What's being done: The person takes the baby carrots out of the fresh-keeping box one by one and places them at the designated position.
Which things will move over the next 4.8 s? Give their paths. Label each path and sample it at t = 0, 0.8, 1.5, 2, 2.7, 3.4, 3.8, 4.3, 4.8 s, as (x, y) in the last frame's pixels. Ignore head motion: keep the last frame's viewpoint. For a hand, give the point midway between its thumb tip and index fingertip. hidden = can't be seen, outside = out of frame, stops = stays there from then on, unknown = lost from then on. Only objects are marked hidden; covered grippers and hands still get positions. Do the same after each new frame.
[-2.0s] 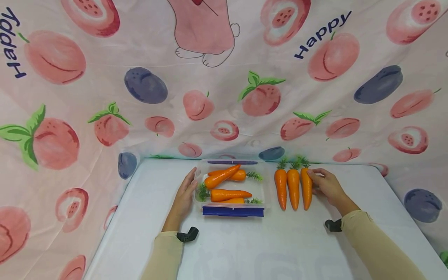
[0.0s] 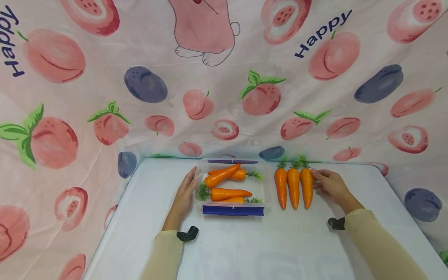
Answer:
right hand: (312, 170) (298, 162) (270, 161) (250, 167) (228, 173) (218, 184) (216, 189) (215, 191) (218, 192)

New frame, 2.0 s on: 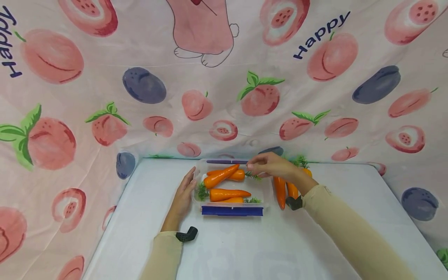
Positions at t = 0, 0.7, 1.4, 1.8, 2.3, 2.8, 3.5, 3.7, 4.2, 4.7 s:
orange toy carrot: (227, 194) (227, 194) (227, 194) (227, 194) (229, 194) (229, 194) (231, 189) (235, 185) (244, 178) (254, 175)
right hand: (249, 167) (227, 173) (217, 185) (215, 189) (214, 191) (217, 193) (220, 187) (223, 182) (232, 173) (243, 168)

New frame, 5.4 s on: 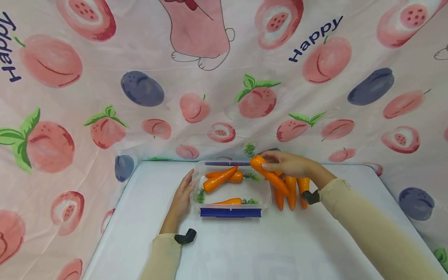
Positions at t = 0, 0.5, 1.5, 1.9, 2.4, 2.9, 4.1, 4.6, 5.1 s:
orange toy carrot: (269, 173) (287, 171) (316, 176) (322, 179) (321, 184) (317, 185) stops
right hand: (260, 163) (281, 158) (313, 161) (320, 164) (319, 170) (319, 173) (317, 178) stops

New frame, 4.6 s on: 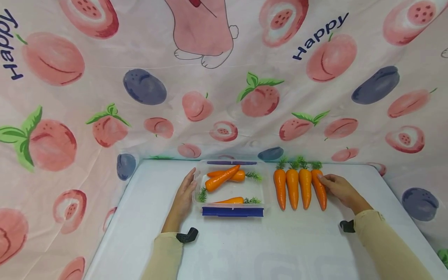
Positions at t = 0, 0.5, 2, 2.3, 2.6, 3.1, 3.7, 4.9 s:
right hand: (321, 177) (321, 177) (307, 162) (294, 162) (282, 162) (260, 165) (243, 173) (230, 187)

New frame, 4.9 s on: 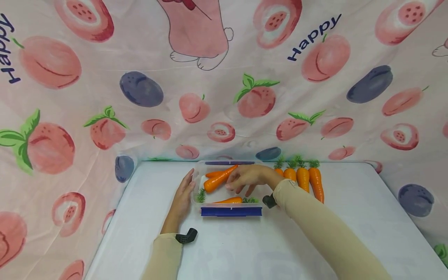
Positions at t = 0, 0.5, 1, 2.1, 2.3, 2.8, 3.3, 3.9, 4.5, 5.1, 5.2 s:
orange toy carrot: (230, 201) (230, 201) (230, 201) (230, 201) (230, 202) (229, 202) (230, 200) (230, 194) (240, 184) (256, 174) (261, 172)
right hand: (228, 187) (227, 188) (227, 193) (230, 198) (230, 200) (232, 200) (234, 197) (238, 189) (249, 180) (267, 169) (271, 167)

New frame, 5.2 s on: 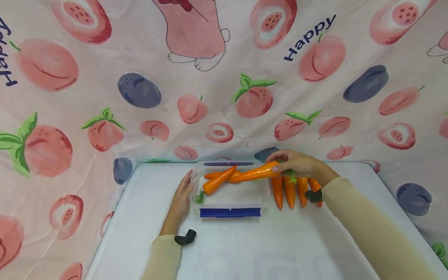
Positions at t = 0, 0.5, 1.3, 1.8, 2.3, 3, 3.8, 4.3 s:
orange toy carrot: (260, 173) (277, 173) (300, 176) (313, 179) (321, 181) (332, 183) (328, 184) (327, 185)
right hand: (269, 167) (285, 166) (306, 164) (320, 165) (331, 164) (332, 166) (328, 167) (327, 168)

